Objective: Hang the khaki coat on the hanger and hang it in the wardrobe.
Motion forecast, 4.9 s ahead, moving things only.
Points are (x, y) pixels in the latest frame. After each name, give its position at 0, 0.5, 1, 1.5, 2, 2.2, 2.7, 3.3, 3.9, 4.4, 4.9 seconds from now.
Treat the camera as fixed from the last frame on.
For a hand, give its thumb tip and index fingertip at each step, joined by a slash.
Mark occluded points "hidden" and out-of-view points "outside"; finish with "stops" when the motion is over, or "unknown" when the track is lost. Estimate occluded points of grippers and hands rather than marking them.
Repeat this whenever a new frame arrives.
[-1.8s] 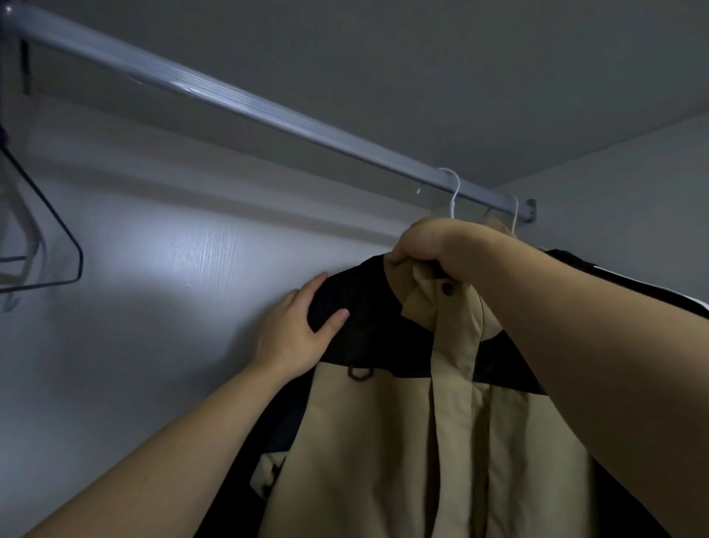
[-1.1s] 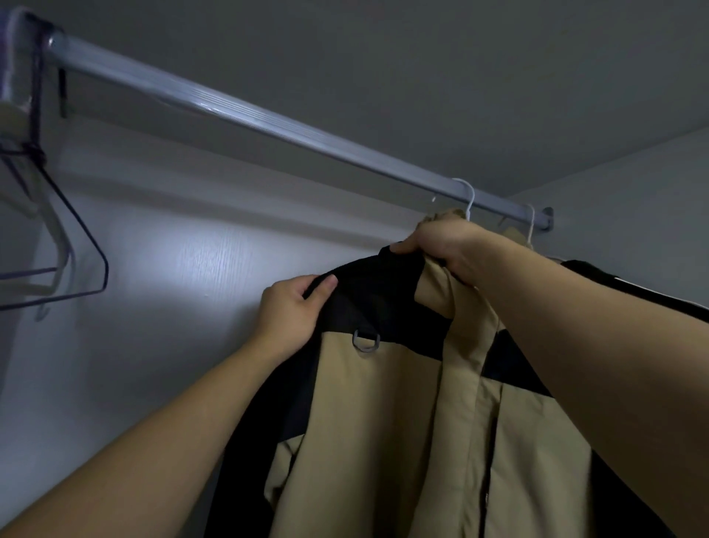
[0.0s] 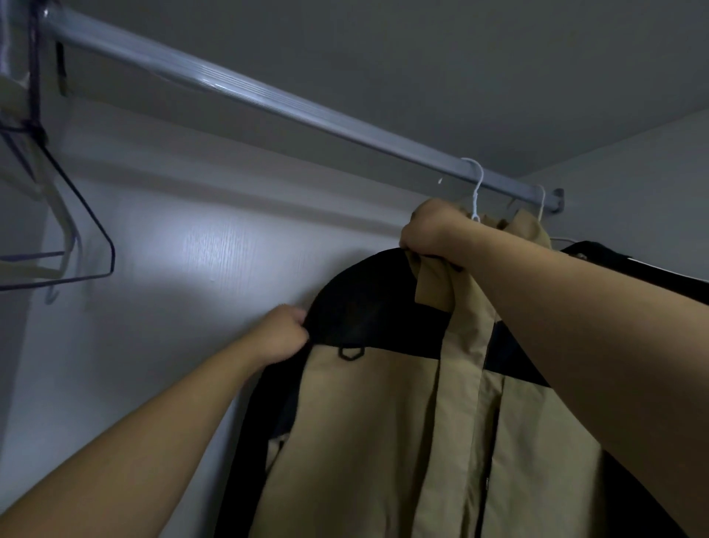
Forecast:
left hand: (295, 336)/(311, 345) (391, 247)/(389, 260) (398, 246)/(392, 268) (401, 239)/(388, 275) (383, 249)/(383, 274) (394, 228)/(400, 250) (412, 232)/(418, 240) (382, 231)/(393, 222) (359, 250)/(363, 272) (329, 271)/(327, 296) (336, 261)/(331, 291)
right hand: (412, 235)/(419, 240) (517, 201)/(521, 214) (609, 287)/(634, 286) (661, 296)/(657, 293) (639, 252)/(634, 273) (530, 204)/(542, 235) (509, 212)/(520, 203) (561, 201)/(553, 210) (607, 220)/(609, 236) (643, 307)/(658, 315) (651, 278)/(625, 282)

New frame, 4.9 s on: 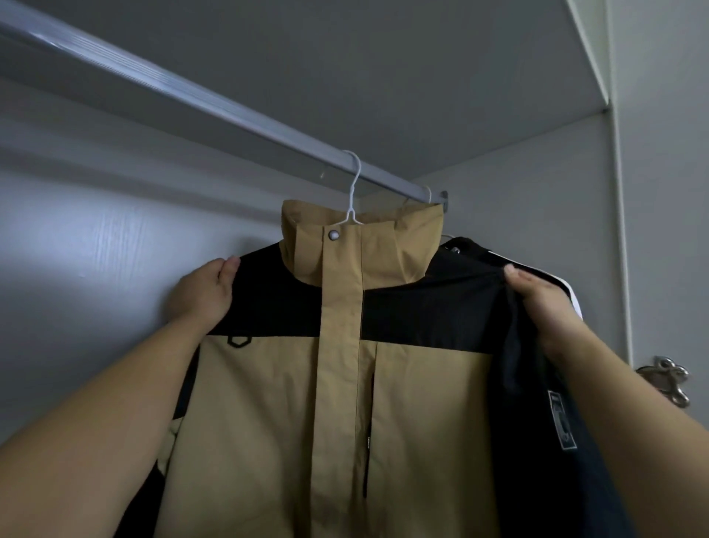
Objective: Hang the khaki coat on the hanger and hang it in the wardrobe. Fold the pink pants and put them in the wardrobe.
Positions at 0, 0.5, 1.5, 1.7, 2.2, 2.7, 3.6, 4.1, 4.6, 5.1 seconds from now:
khaki and black jacket: (352, 368) (335, 375) (333, 380) (337, 380) (350, 396) (354, 397) outside hidden hidden hidden
left hand: (234, 254)/(230, 285) (229, 255)/(220, 289) (212, 271)/(210, 286) (212, 277)/(207, 296) (237, 535)/(231, 522) outside outside unknown
right hand: (500, 268)/(483, 271) (482, 257)/(480, 275) (442, 252)/(453, 279) (442, 255)/(457, 279) outside outside outside unknown

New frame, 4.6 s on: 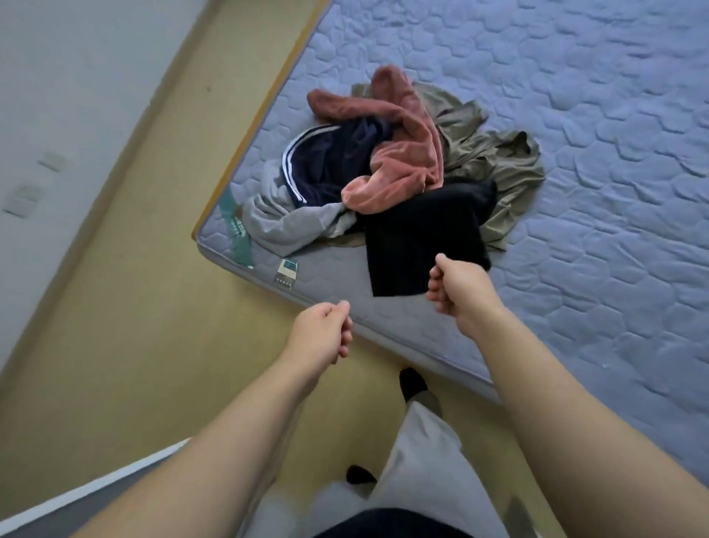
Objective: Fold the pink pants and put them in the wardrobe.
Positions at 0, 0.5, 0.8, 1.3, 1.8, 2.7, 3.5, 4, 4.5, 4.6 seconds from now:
pink fleece pants: (401, 155) (401, 155) (401, 155) (407, 159) (408, 149) outside outside outside hidden hidden
left hand: (343, 305)/(347, 327) (382, 261)/(386, 279) (352, 223)/(355, 233) (359, 215)/(365, 175) (411, 188)/(408, 191) unknown
right hand: (440, 256)/(431, 275) (472, 264)/(461, 271) (408, 250)/(401, 253) (397, 232)/(389, 237) (451, 260)/(443, 267) unknown

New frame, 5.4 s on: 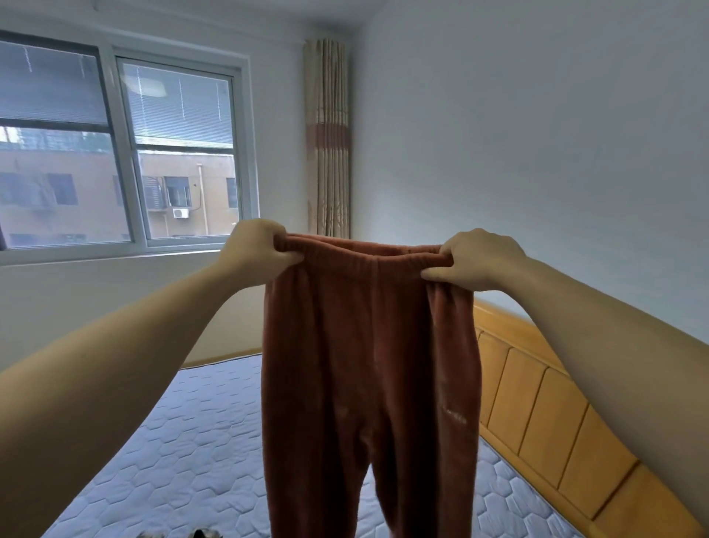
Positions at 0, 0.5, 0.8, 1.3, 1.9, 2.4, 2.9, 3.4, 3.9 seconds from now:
pink fleece pants: (371, 394) (357, 404) (359, 417) (371, 401) (367, 411) (361, 422) (414, 439) (390, 424) (361, 383)
left hand: (299, 255)/(282, 261) (297, 258)/(284, 254) (284, 282)/(286, 276) (293, 251)/(286, 252) (288, 263)/(287, 254) (255, 267)/(267, 265) (375, 330)/(351, 323) (366, 363)/(378, 347) (290, 242)/(289, 233)
right hand: (419, 267)/(449, 273) (427, 277)/(452, 286) (424, 283)/(452, 288) (433, 248)/(439, 256) (439, 270)/(443, 269) (440, 276)/(437, 281) (417, 272)/(409, 276) (423, 261)/(414, 263) (461, 237)/(454, 239)

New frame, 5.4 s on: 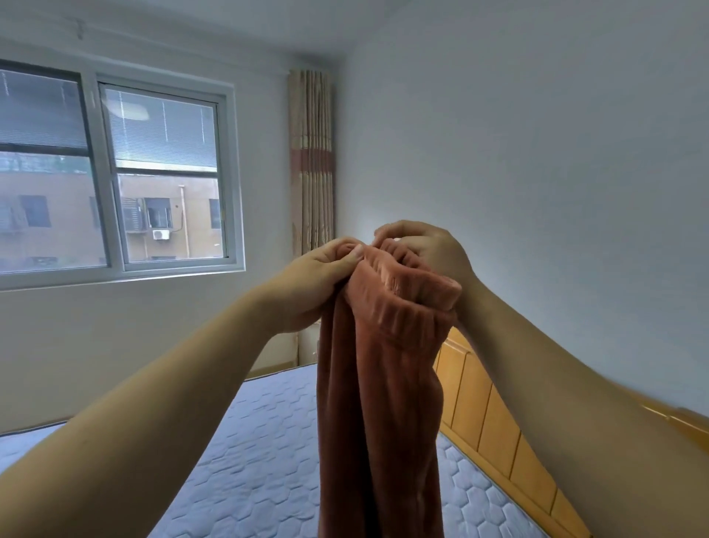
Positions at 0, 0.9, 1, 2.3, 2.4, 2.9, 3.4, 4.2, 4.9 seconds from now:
pink fleece pants: (382, 405) (297, 410) (310, 409) (350, 435) (345, 428) (368, 440) (357, 459) (373, 467) (393, 346)
left hand: (365, 249)/(379, 259) (321, 246)/(329, 257) (321, 252)/(328, 264) (344, 319)/(314, 290) (336, 301)/(307, 282) (335, 311)/(308, 297) (341, 285)/(329, 291) (357, 386)/(357, 383) (361, 313)/(361, 296)
right hand: (379, 250)/(373, 258) (351, 324)/(357, 321) (367, 308)/(367, 302) (399, 308)/(400, 307) (388, 311)/(392, 309) (380, 305)/(390, 307) (389, 310)/(394, 301) (404, 380)/(398, 377) (403, 310)/(409, 300)

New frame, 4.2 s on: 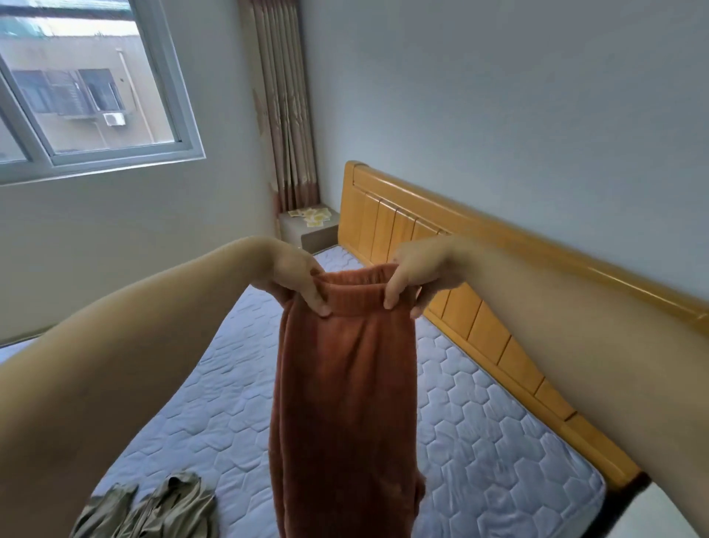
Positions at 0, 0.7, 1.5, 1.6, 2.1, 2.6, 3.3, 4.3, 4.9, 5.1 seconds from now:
pink fleece pants: (349, 422) (377, 258) (331, 506) (325, 516) outside (312, 537) outside (326, 519) (333, 503) (340, 500)
left hand: (324, 320)/(327, 310) (330, 212)/(328, 186) outside outside outside outside outside outside outside outside
right hand: (391, 308)/(383, 301) (392, 205)/(400, 188) outside outside outside outside outside (383, 419)/(386, 415) (380, 398)/(378, 398) (400, 394)/(388, 396)

